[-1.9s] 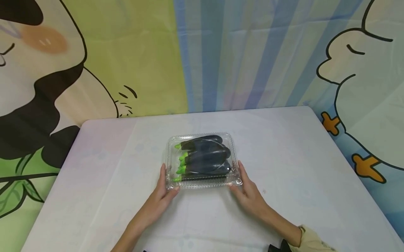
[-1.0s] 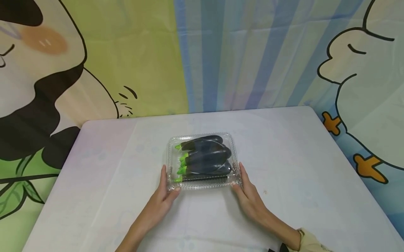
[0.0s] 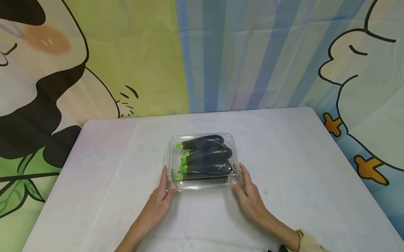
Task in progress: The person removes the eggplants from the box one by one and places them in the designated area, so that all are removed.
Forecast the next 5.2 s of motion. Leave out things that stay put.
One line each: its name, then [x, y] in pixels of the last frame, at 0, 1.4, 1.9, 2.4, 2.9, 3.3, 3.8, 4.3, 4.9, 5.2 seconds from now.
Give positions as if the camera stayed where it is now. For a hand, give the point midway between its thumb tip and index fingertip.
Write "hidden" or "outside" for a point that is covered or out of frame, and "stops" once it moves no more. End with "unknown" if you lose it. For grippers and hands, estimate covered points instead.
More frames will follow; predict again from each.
clear plastic clamshell box: [204, 161] [204, 161] [204, 161] [204, 161] [204, 161] [204, 154] [203, 147] stops
left hand: [168, 176] [167, 175] [167, 175] [168, 175] [168, 176] [168, 176] [166, 170] [169, 165] [171, 161] [173, 159]

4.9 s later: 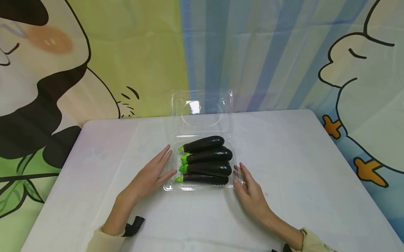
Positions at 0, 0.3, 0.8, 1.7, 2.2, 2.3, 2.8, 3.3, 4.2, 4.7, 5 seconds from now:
dark purple eggplant with green stem: [203, 143] [203, 143] [203, 143] [203, 143] [202, 145] [202, 146] [202, 147] [202, 147] [200, 141] [201, 134] [203, 129]
right hand: [236, 173] [235, 170] [226, 148] [197, 141] [194, 147] [194, 148] [193, 147] [195, 147] [196, 139] [196, 135] [197, 129]

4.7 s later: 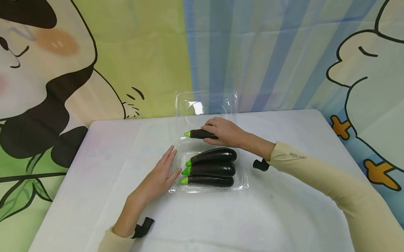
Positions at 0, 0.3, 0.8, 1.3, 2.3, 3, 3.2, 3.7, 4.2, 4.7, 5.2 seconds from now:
dark purple eggplant with green stem: [206, 134] [207, 129] [211, 126] [221, 123] [239, 116] [254, 118] [256, 119] [256, 123] [254, 123] [252, 125] [248, 127]
right hand: [201, 136] [202, 130] [208, 125] [218, 122] [239, 114] [254, 114] [256, 115] [255, 120] [254, 118] [253, 120] [251, 122]

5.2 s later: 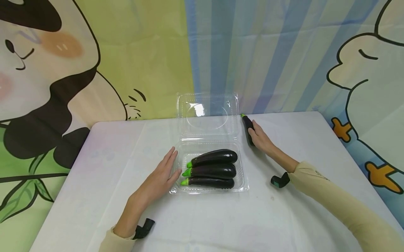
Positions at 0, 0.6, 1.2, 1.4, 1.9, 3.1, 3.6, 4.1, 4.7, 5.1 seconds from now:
dark purple eggplant with green stem: [213, 156] [213, 156] [213, 156] [213, 156] [213, 156] [215, 146] [219, 140] [223, 134] [229, 131] [234, 130]
right hand: [251, 123] [250, 124] [246, 119] [230, 131] [215, 154] [219, 143] [222, 140] [227, 134] [233, 131] [237, 131]

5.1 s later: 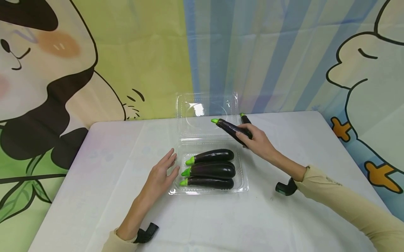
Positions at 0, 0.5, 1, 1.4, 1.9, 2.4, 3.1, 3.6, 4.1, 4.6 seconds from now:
dark purple eggplant with green stem: [233, 130] [240, 129] [255, 123] [261, 123] [266, 126] [265, 125] [262, 126] stops
right hand: [236, 131] [245, 130] [255, 122] [261, 120] [265, 120] [264, 120] [262, 119] [262, 120] [261, 121] [260, 117]

